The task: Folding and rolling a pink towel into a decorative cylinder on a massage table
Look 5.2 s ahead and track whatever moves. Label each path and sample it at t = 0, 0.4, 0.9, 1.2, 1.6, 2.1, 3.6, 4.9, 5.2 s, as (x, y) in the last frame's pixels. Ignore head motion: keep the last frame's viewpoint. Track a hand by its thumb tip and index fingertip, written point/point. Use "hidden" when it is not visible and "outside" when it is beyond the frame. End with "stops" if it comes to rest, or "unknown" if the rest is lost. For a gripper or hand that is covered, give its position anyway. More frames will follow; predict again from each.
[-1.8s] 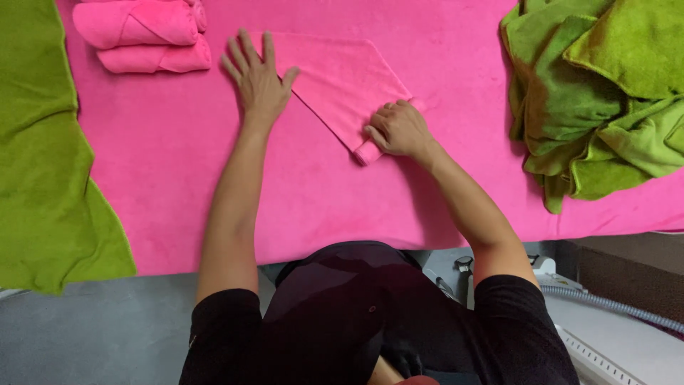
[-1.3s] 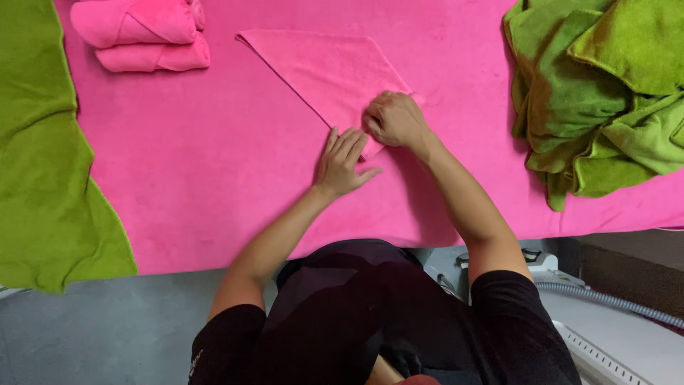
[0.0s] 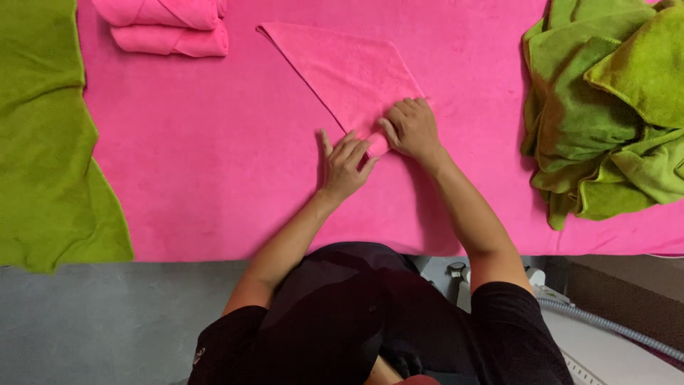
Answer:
pink towel: (358, 86) (353, 85) (353, 78) (348, 75) (353, 83) (358, 94) (345, 83) (353, 125) (356, 118)
left hand: (378, 158)/(371, 142) (371, 148)/(364, 136) (363, 136)/(359, 118) (359, 135)/(344, 110) (353, 140)/(355, 123) (358, 149)/(349, 126) (336, 117)/(324, 101) (326, 113)/(329, 79) (324, 112)/(327, 77)
right hand: (376, 119)/(391, 121) (374, 131)/(385, 118) (364, 119)/(374, 103) (348, 100)/(364, 94) (356, 114)/(374, 109) (359, 123)/(375, 118) (343, 91)/(356, 85) (353, 127)/(365, 137) (338, 141)/(359, 108)

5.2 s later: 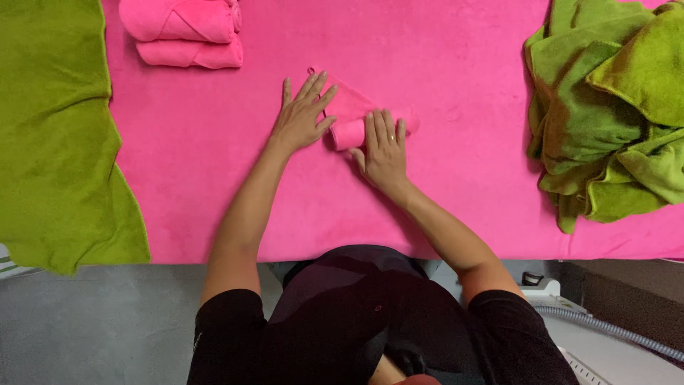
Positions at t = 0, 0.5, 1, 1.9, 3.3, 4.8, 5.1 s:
pink towel: (366, 124) (364, 104) (360, 104) (329, 152) stops
left hand: (334, 119)/(337, 86) (317, 110)/(330, 78) (325, 120)/(317, 114) (351, 150)/(356, 129) (358, 146)/(359, 150) (341, 157)/(346, 122) (344, 162)/(350, 125)
right hand: (347, 146)/(368, 114) (335, 99)/(355, 95) (348, 128)/(347, 99) (363, 157)/(364, 150) (367, 142)/(379, 142) (350, 146)/(357, 145) (350, 155)/(352, 156)

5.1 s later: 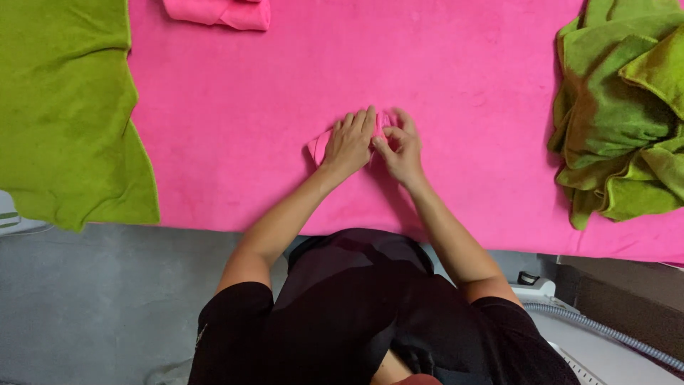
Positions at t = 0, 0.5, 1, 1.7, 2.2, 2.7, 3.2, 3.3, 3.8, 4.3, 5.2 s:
pink towel: (351, 137) (354, 137) (346, 139) (354, 130) (345, 105) (376, 111) (370, 133) (370, 134) (370, 134) (370, 118) (372, 146)
left hand: (362, 145)/(372, 108) (366, 146)/(374, 111) (353, 164)/(340, 126) (359, 152)/(340, 112) (350, 136)/(333, 69) (374, 141)/(365, 108) (356, 150)/(333, 113) (364, 154)/(354, 111) (364, 169)/(365, 118) (362, 146)/(363, 99) (374, 167)/(371, 127)
right hand: (371, 139)/(372, 140) (376, 131)/(377, 143) (376, 114)/(371, 107) (363, 130)/(370, 100) (347, 86)/(357, 81) (388, 138)/(415, 106) (396, 146)/(393, 119) (392, 149)/(387, 118) (388, 116)/(381, 116) (369, 120)/(379, 97) (408, 129)/(410, 136)

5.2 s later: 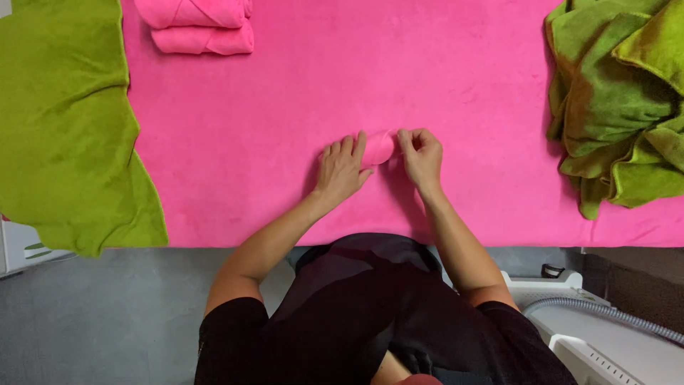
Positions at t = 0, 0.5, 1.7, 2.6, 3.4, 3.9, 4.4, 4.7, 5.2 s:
pink towel: (366, 153) (368, 158) (350, 104) (359, 127) (357, 124) (353, 118) (351, 119) (358, 118) (360, 131)
left hand: (370, 173)/(362, 135) (374, 186)/(361, 144) (356, 141)/(347, 72) (314, 109)/(320, 104) (340, 117)/(337, 107) (337, 113)/(331, 108) (347, 134)/(338, 109) (318, 117)/(319, 100) (318, 125)/(320, 106)
right hand: (399, 132)/(402, 139) (398, 124)/(404, 143) (348, 95)/(359, 81) (404, 96)/(399, 91) (383, 109)/(376, 96) (378, 107)/(371, 95) (372, 121)/(368, 97) (403, 103)/(409, 82) (394, 124)/(407, 98)

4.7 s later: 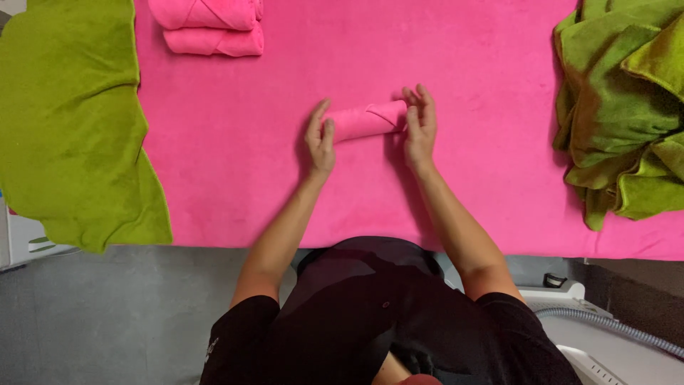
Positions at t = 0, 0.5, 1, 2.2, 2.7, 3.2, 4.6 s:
pink towel: (366, 121) (367, 134) (360, 133) outside outside outside outside
left hand: (326, 118)/(327, 102) (325, 127)/(328, 108) (338, 124)/(341, 119) outside outside (194, 3)/outside (368, 173)/(360, 163)
right hand: (411, 108)/(417, 87) (401, 127)/(415, 103) (375, 127)/(390, 109) (407, 126)/(416, 106) (404, 124)/(412, 105) (402, 122)/(411, 103) (477, 125)/(472, 130)

